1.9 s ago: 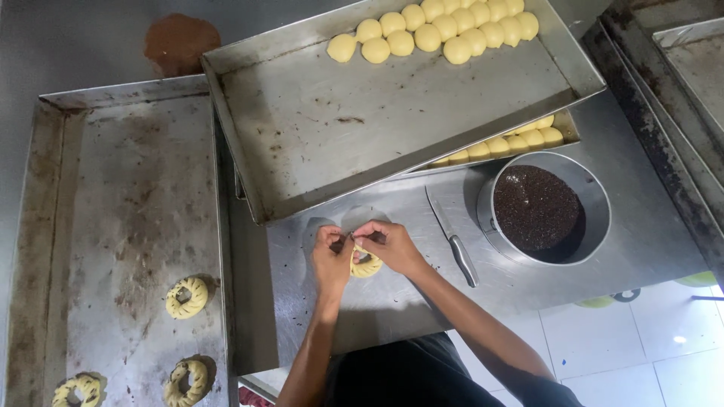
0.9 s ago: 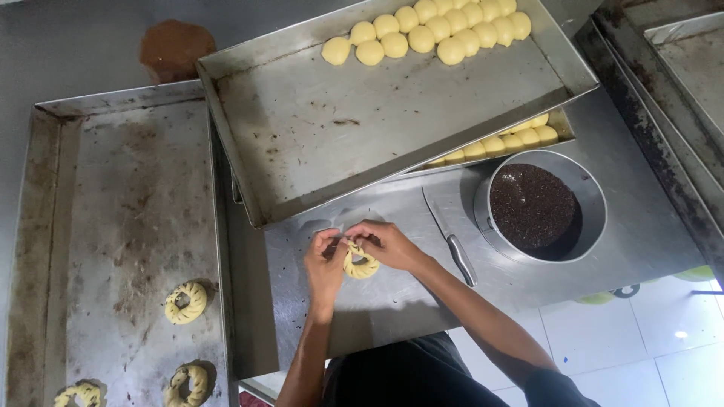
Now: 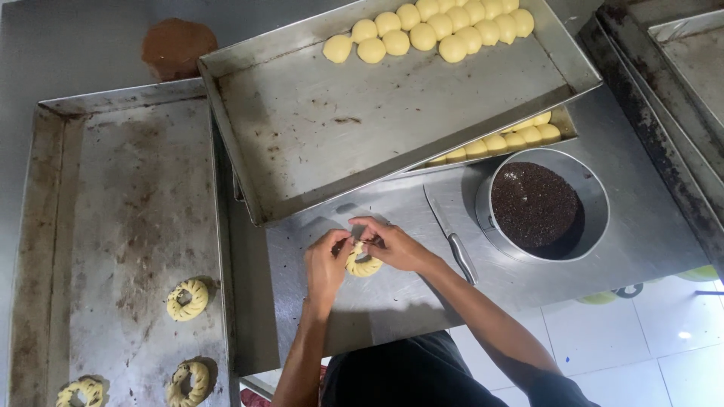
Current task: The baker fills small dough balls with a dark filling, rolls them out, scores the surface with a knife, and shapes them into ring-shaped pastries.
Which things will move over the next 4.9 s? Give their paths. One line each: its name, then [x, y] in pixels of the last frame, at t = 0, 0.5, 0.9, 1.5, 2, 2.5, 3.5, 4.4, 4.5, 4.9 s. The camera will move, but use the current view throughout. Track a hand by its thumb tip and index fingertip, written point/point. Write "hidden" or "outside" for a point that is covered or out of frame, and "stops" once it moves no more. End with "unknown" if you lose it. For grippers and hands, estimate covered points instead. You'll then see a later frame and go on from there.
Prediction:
scored ring-shaped pastry: [363, 259] [367, 257] [370, 261] [283, 264] [176, 233] [186, 229] [174, 233] stops
steel knife: [450, 233] [450, 233] [450, 233] [450, 233] [450, 233] [450, 233] [450, 233] [443, 223] [443, 224] [434, 212]
left hand: [349, 239]/[345, 234] [360, 249]/[358, 241] [356, 251]/[356, 251] [255, 252]/[260, 248] [139, 223]/[146, 221] [164, 217]/[161, 216] [145, 220]/[148, 216] [314, 79]/[308, 77] [317, 69]/[312, 72] [326, 50]/[315, 45]
right hand: [366, 251]/[351, 222] [369, 245]/[357, 227] [373, 250]/[366, 247] [279, 244]/[271, 239] [161, 212]/[161, 213] [173, 214]/[175, 210] [237, 242]/[210, 233] [441, 259]/[435, 244] [441, 260]/[435, 243] [433, 244]/[425, 226]

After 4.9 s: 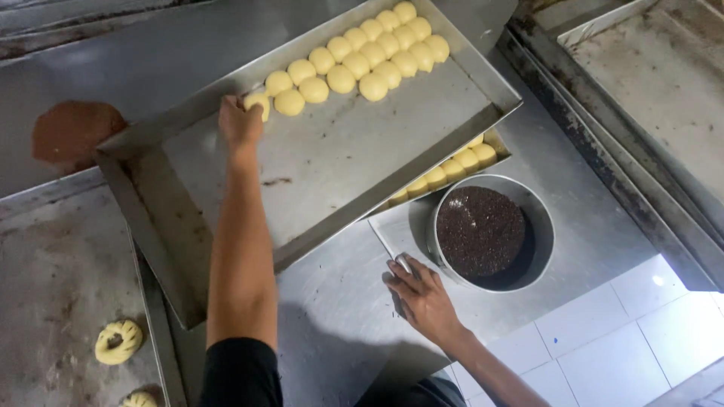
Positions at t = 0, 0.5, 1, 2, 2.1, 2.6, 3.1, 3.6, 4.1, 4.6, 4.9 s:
piece of yellow dough: [257, 106] [296, 237] [357, 345] [366, 350] [372, 349] [475, 229] [445, 241] [444, 243] [471, 245] [344, 317] [313, 309]
left hand: [256, 105]/[242, 103] [279, 219]/[272, 211] [354, 311]/[343, 307] [347, 308]/[354, 319] [356, 308]/[360, 323] [343, 311]/[360, 305] [334, 317]/[350, 310] [326, 322]/[342, 315] [369, 307]/[384, 299] [323, 296]/[328, 295] [299, 277]/[305, 277]
right hand: [401, 296]/[390, 280] [386, 305]/[381, 269] [366, 333]/[367, 319] [377, 340]/[370, 337] [390, 327]/[378, 326] [489, 230]/[479, 220] [439, 232]/[441, 230] [456, 252]/[460, 250] [482, 219]/[462, 216] [363, 298]/[349, 298] [348, 314]/[329, 303]

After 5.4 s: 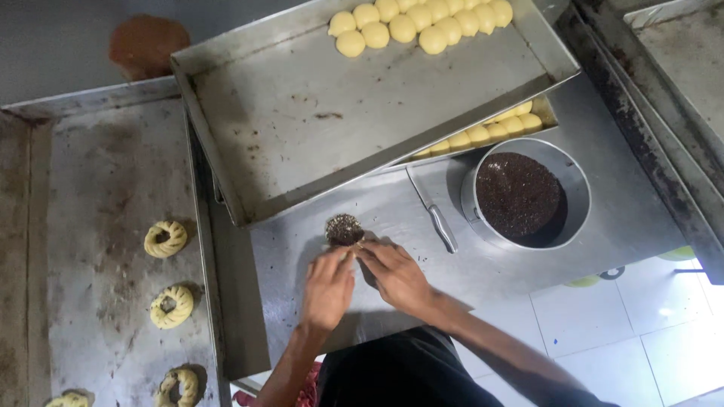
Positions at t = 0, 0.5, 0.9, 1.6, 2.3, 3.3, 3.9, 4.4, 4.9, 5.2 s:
piece of yellow dough: [345, 236] [347, 240] [350, 242] [348, 246] [349, 241] [356, 245] stops
left hand: [350, 273]/[347, 249] [344, 275]/[343, 254] [335, 228]/[334, 213] [338, 252]/[338, 238] [357, 272]/[349, 253] [358, 270]/[346, 246] [362, 284]/[352, 255] [368, 291]/[355, 259] stops
right hand: [378, 273]/[362, 249] [369, 257]/[363, 231] [352, 219]/[347, 214] [360, 246]/[354, 235] [364, 273]/[357, 249] [368, 269]/[361, 239] [363, 282]/[360, 255] [367, 286]/[361, 258] stops

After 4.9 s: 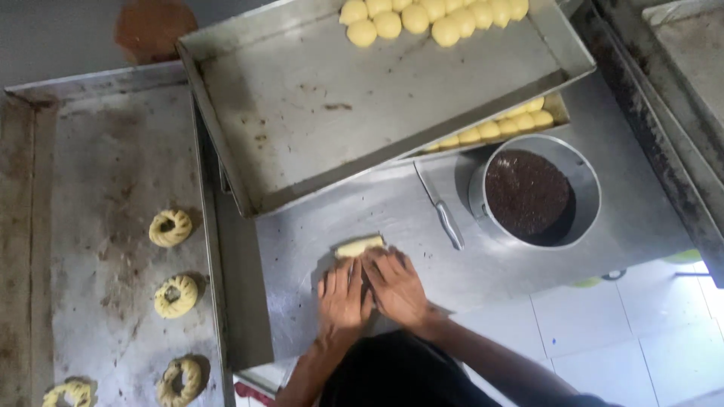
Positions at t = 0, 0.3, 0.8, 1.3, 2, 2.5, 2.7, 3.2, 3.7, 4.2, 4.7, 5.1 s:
piece of yellow dough: [359, 246] [359, 245] [359, 254] [362, 260] [359, 259] [371, 284] [372, 280] [361, 246] [360, 246] [364, 281] [360, 255] [365, 279]
left hand: [369, 289]/[356, 257] [371, 291]/[356, 257] [372, 295]/[358, 264] [365, 295]/[355, 269] [346, 274]/[350, 254] [325, 274]/[307, 244] [322, 274]/[304, 246] [345, 265]/[331, 225] [356, 255]/[344, 226] [390, 305]/[357, 267] [357, 266]/[346, 231] [340, 299]/[330, 270]
right hand: [373, 291]/[365, 257] [371, 288]/[365, 255] [371, 295]/[365, 264] [376, 293]/[374, 279] [386, 262]/[374, 244] [349, 317]/[346, 272] [344, 297]/[334, 255] [381, 254]/[373, 226] [363, 254]/[361, 216] [366, 295]/[368, 259] [367, 257]/[362, 221] [404, 284]/[397, 259]

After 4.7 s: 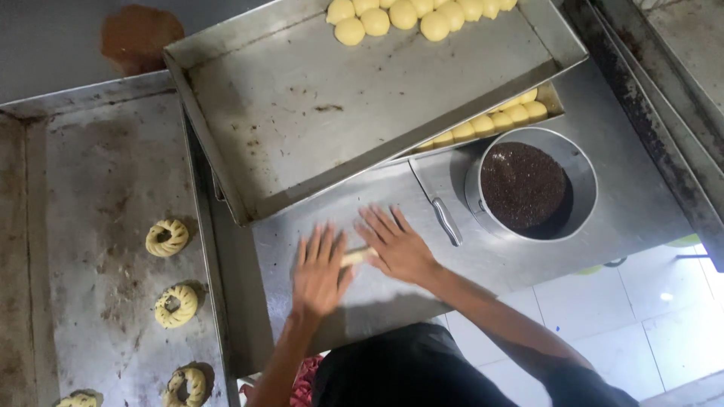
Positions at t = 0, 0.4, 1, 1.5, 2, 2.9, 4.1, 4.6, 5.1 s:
piece of yellow dough: [358, 257] [363, 281] [358, 250] stops
steel knife: [434, 201] [434, 201] [434, 201] [434, 201] [434, 201] [449, 228] [371, 279] [367, 279] [372, 276]
left hand: [355, 268]/[342, 234] [339, 302]/[327, 273] [329, 277]/[323, 257] [320, 269]/[319, 259] [332, 276]/[326, 253] [333, 270]/[325, 248] [316, 265]/[309, 255] stops
right hand: [364, 259]/[358, 223] [403, 284]/[395, 259] [396, 254]/[389, 229] [398, 246]/[393, 235] [407, 238]/[402, 217] [456, 250]/[463, 227] [402, 291]/[361, 266] [388, 290]/[355, 265] [396, 285]/[360, 260]

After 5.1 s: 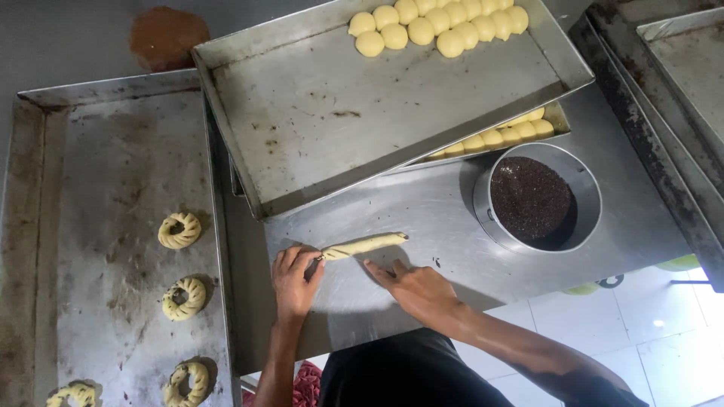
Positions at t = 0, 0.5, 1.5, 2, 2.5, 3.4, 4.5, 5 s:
steel knife: [379, 274] [384, 272] [400, 270] [406, 267] [415, 265] [420, 266] [433, 256] [449, 219]
right hand: [401, 284]/[368, 258] [413, 284]/[375, 257] [429, 286]/[393, 254] [439, 285]/[398, 254] [447, 281]/[406, 253] [452, 282]/[413, 256] [462, 278]/[427, 249] [461, 242]/[445, 218]

